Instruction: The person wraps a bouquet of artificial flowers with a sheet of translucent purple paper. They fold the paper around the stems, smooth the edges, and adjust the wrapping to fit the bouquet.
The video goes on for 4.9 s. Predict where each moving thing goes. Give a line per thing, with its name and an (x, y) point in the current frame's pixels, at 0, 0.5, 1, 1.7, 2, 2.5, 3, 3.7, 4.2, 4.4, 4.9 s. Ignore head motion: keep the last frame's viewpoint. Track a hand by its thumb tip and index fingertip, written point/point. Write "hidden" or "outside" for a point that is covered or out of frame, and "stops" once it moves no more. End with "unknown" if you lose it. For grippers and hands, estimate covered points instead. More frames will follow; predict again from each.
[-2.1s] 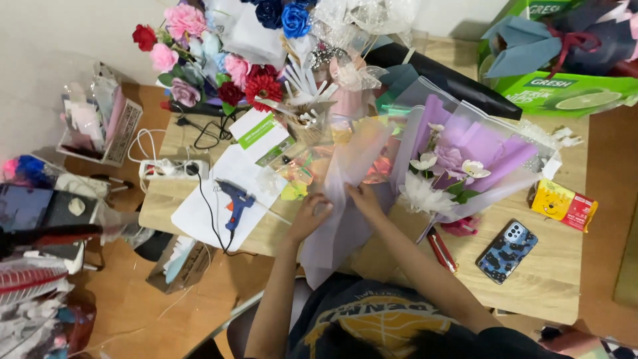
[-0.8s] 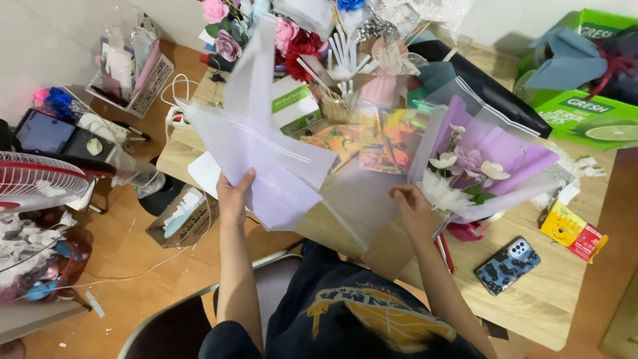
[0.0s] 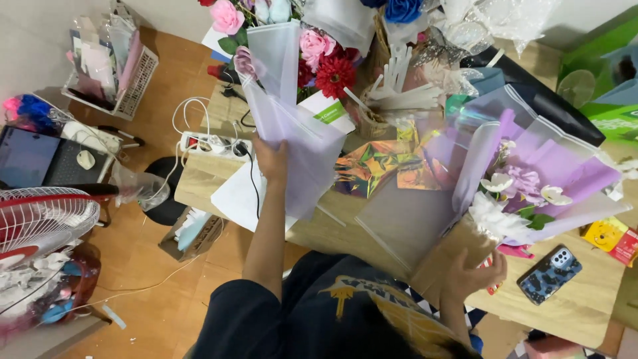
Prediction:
purple flower bouquet with cardboard base: (498, 207) (498, 212) (456, 168) (453, 164) (450, 161) (464, 156) (473, 168) (479, 162) (475, 155) (475, 160) (475, 160)
large translucent purple wrapping sheet: (407, 217) (407, 217) (407, 217) (407, 217) (407, 217) (407, 217) (436, 234) (458, 231) (442, 233) (442, 233) (430, 219)
red utility knife: (489, 276) (489, 276) (489, 276) (487, 259) (478, 248) (498, 267) (500, 283) stops
yellow and white Nice tissue pack: hidden hidden (542, 177) (542, 177) (542, 177) (542, 177) (542, 177) (542, 177) (542, 177) (542, 182) (560, 166)
left hand: (283, 142)/(257, 133) (289, 134)/(283, 132) (286, 145)/(269, 136) (419, 224)/(396, 176) (412, 223)/(390, 174) (415, 213)/(396, 167) (423, 224)/(398, 182) (424, 216)/(399, 175) (401, 203)/(391, 164) (419, 234)/(427, 212) (404, 281)/(429, 266)
right hand: (468, 251)/(496, 250) (454, 254)/(475, 264) (420, 213)/(434, 221) (458, 251)/(470, 238) (474, 264)/(488, 256) (483, 274)/(501, 273) (446, 232)/(456, 235) (480, 221)/(481, 219) (496, 231)/(510, 228) (474, 213)/(495, 188) (482, 186)/(494, 171)

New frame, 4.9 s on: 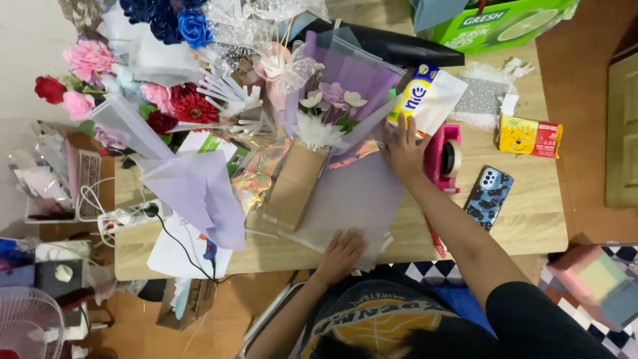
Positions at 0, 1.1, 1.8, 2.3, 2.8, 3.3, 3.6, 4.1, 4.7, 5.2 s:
purple flower bouquet with cardboard base: (319, 128) (319, 128) (319, 128) (319, 128) (319, 128) (319, 128) (319, 128) (313, 138) (325, 167) (322, 203)
large translucent purple wrapping sheet: (354, 197) (359, 197) (301, 265) (311, 254) (308, 214) (436, 169) (415, 159) (423, 169) (438, 181) (429, 185)
yellow and white Nice tissue pack: (427, 100) (426, 79) (430, 79) (419, 81) stops
left hand: (357, 266)/(368, 242) (333, 251)/(343, 246) (187, 298)/(174, 290) (213, 261)/(212, 264) (187, 280)/(182, 274) (356, 259)/(362, 253) (365, 276)/(369, 264) (307, 191)/(276, 157) (307, 207)/(286, 181) (324, 250)/(301, 228)
right hand: (383, 147)/(385, 129) (380, 123)/(386, 114) (393, 119)/(395, 102) (384, 191)/(382, 164) (440, 105)/(447, 102) (591, 203)/(543, 213) (435, 199)/(446, 197) (432, 210)/(445, 209) (461, 228)/(463, 223) (458, 220)/(456, 218)

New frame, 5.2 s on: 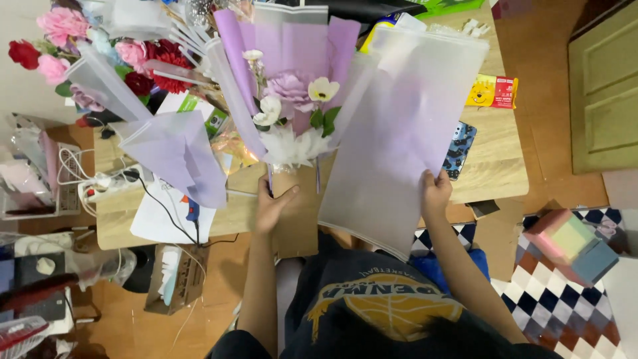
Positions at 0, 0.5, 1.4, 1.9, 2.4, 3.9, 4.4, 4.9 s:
purple flower bouquet with cardboard base: (294, 138) (320, 158) (320, 143) (313, 130) (308, 126) stops
large translucent purple wrapping sheet: (401, 140) (388, 161) (383, 173) (382, 171) (382, 171) (385, 172) (383, 173) (439, 138)
left hand: (300, 191)/(278, 176) (333, 196)/(305, 189) (332, 176)/(306, 175) (324, 165)/(299, 165) (317, 161)/(290, 160) (354, 188)/(349, 172) (359, 193)/(343, 172) (377, 150)/(368, 143)
right hand: (429, 170)/(428, 169) (423, 177)/(423, 172) (423, 195)/(424, 192) (423, 196)/(424, 192) (424, 185)/(430, 181) (421, 159)/(424, 157) (411, 172)/(408, 161) (481, 166)/(481, 157)

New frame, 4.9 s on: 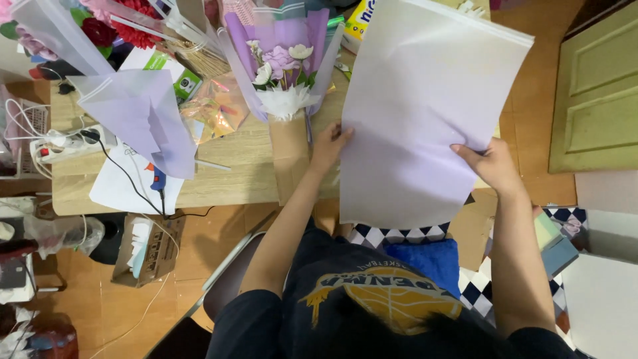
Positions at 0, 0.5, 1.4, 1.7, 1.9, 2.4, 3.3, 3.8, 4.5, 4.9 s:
purple flower bouquet with cardboard base: (284, 96) (284, 96) (284, 96) (284, 96) (284, 96) (284, 96) (298, 117) (340, 50) (327, 20) (327, 20)
large translucent purple wrapping sheet: (419, 120) (454, 102) (411, 174) (406, 186) (413, 178) (408, 173) (491, 191) (407, 189) (318, 131) (344, 130)
left hand: (355, 128)/(348, 120) (351, 125)/(353, 118) (378, 135)/(380, 123) (416, 147)/(414, 125) (376, 159)/(370, 143) (349, 140)/(350, 134) (313, 184)/(273, 158) (292, 112)/(280, 57) (264, 83)/(260, 66) (277, 117)/(257, 83)
right hand: (457, 151)/(459, 142) (493, 139)/(502, 142) (514, 158)/(504, 138) (407, 147)/(412, 140) (431, 125)/(437, 125) (445, 112)/(449, 110) (540, 164)/(547, 165) (436, 174)/(438, 168) (353, 103)/(357, 108) (374, 86)/(373, 89)

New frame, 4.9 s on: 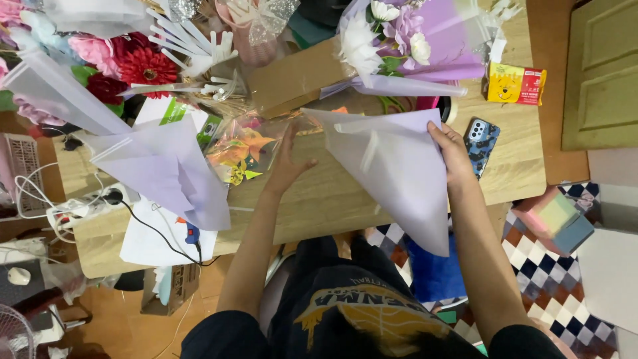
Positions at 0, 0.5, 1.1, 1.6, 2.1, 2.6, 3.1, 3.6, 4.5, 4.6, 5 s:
large translucent purple wrapping sheet: (394, 170) (380, 187) (329, 175) (330, 180) (321, 191) (326, 194) (328, 193) (368, 191) (372, 206) (372, 208) (365, 206)
left hand: (319, 160)/(291, 123) (298, 145)/(292, 133) (287, 168)/(281, 153) (305, 185)/(297, 163) (306, 206)/(300, 192) (308, 236)/(297, 214) (308, 246)/(308, 233) (281, 235)/(293, 240) (292, 254)/(294, 257) (302, 265)/(298, 263) (244, 197)/(242, 217)
right hand: (428, 123)/(424, 123) (429, 119)/(426, 118) (363, 128)/(375, 131) (366, 152)/(384, 132) (346, 194)/(358, 167) (322, 240)/(318, 231) (349, 222)/(347, 219) (457, 214)/(454, 223) (470, 209)/(463, 218) (473, 206)/(464, 218) (483, 188)/(473, 200)

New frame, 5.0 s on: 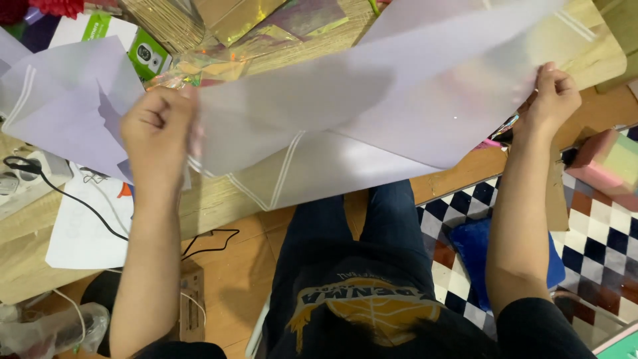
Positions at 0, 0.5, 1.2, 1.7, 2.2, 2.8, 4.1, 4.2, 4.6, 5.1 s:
large translucent purple wrapping sheet: (384, 105) (383, 98) (399, 95) (354, 122) (345, 113) (323, 105) (335, 119) (336, 119) (331, 113) (330, 105)
left hand: (188, 92)/(187, 120) (135, 74)/(143, 101) (383, 121)/(370, 78) (327, 50)/(338, 49) (256, 21)/(223, 7) (340, 132)/(305, 88) (324, 144)/(299, 105) (322, 143)/(297, 101) (317, 139)/(297, 101) (312, 134)/(291, 90)
right hand: (551, 63)/(542, 83) (576, 79)/(566, 95) (576, 96)/(582, 79) (417, 215)/(395, 209) (427, 180)/(414, 157) (379, 149)/(390, 104) (379, 27)/(388, 32) (387, 22)/(399, 38) (382, 20)/(397, 36) (390, 53)/(406, 30)

